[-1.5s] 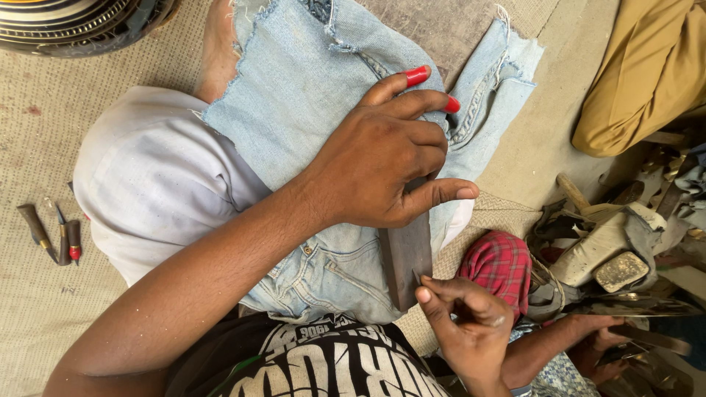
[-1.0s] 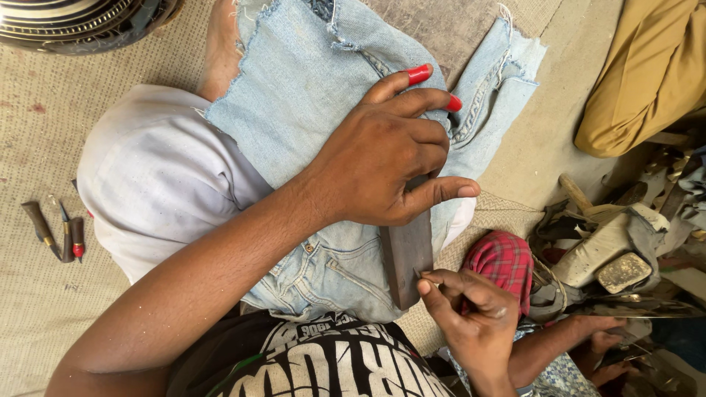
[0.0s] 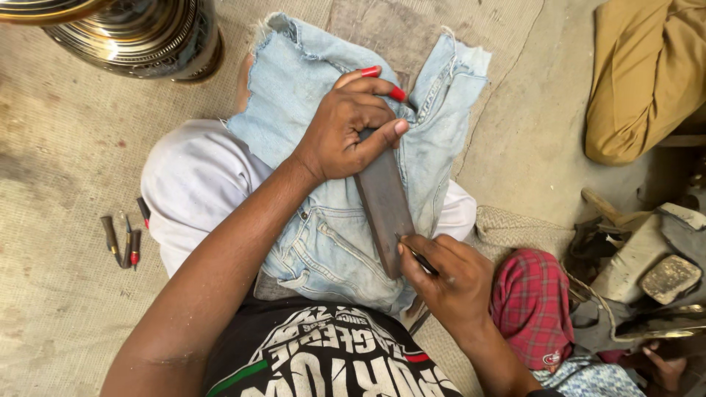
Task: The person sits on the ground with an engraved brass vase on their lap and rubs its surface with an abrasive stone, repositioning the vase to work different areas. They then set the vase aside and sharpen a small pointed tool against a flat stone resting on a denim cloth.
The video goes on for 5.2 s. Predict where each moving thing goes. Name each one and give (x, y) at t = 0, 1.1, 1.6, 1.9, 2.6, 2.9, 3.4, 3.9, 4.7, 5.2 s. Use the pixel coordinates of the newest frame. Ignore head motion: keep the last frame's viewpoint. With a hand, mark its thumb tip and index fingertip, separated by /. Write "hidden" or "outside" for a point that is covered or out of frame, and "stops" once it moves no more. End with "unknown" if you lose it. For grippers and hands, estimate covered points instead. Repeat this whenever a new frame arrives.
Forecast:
small pointed engraving tool: (419, 258) (420, 258) (420, 254) (427, 254) (419, 261) (404, 250) (444, 275) (446, 271) (450, 265) (453, 270)
flat dark rectangular sharpening stone: (382, 193) (396, 226) (396, 226) (396, 226) (396, 226) (396, 226) (396, 226) (450, 251) (424, 210) (423, 210)
left hand: (410, 127)/(394, 141) (66, 243)/(11, 233) (169, 274)/(127, 240) (175, 275)/(75, 285) (159, 236)/(116, 229) (165, 266)/(129, 215) (416, 178)/(380, 111) (462, 160)/(447, 151) (463, 142)/(429, 157) (463, 144)/(427, 158)
right hand: (403, 247)/(407, 236) (407, 253)/(413, 246) (408, 255)/(414, 242) (413, 252)/(417, 241) (405, 257)/(411, 246) (397, 251)/(400, 243) (433, 271)/(438, 261) (438, 269)/(441, 258) (439, 262)/(444, 249) (436, 257)/(443, 245)

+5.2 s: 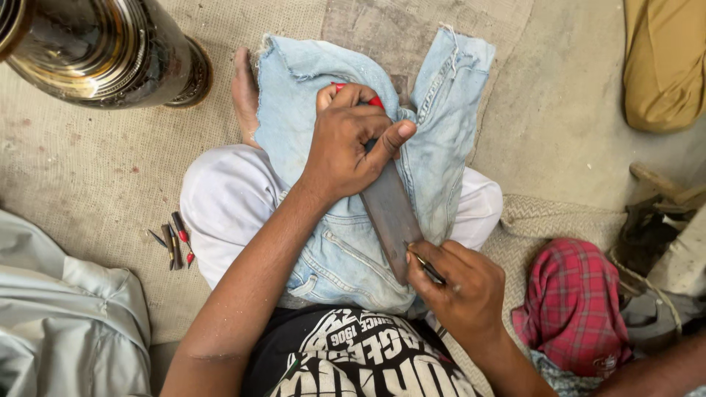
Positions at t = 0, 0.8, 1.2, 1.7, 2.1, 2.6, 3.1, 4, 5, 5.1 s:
small pointed engraving tool: (426, 266) (413, 248) (413, 245) (411, 244) (408, 241) (407, 240) (395, 220) (393, 212) (395, 214) (383, 194)
flat dark rectangular sharpening stone: (387, 204) (379, 192) (379, 193) (378, 199) (375, 200) stops
left hand: (414, 129)/(388, 149) (387, 114)/(393, 144) (393, 116)/(385, 149) (389, 117)/(385, 148) (387, 118)/(384, 150) (384, 116)/(385, 149) (383, 115)/(383, 149) (371, 110)/(383, 148) (366, 103)/(386, 149) (365, 101)/(386, 147)
right hand: (407, 253)/(414, 240) (398, 238)/(402, 227) (397, 234)/(401, 222) (392, 232)/(396, 221) (391, 231)/(396, 220) (386, 226)/(391, 211) (382, 221)/(388, 209) (377, 210)/(384, 197) (373, 200)/(379, 187) (367, 197)/(375, 187)

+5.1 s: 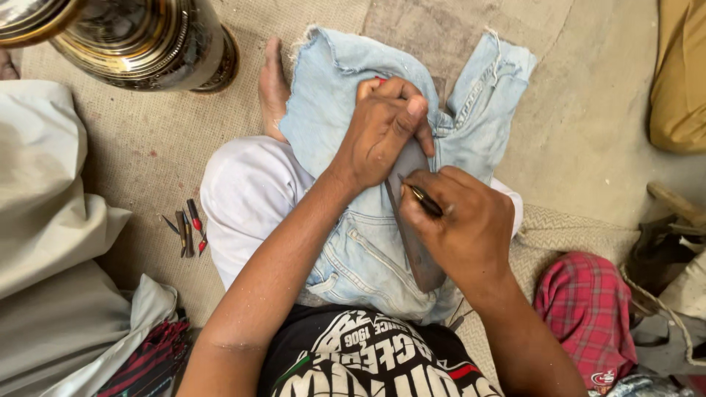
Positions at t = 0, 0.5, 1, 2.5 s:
small pointed engraving tool: (422, 200) (432, 211) (440, 224) (446, 260)
flat dark rectangular sharpening stone: (413, 202) (412, 204) (414, 208) (416, 219)
right hand: (406, 202)/(415, 192) (417, 208)/(422, 198) (416, 209)/(422, 196) (427, 249)/(433, 235)

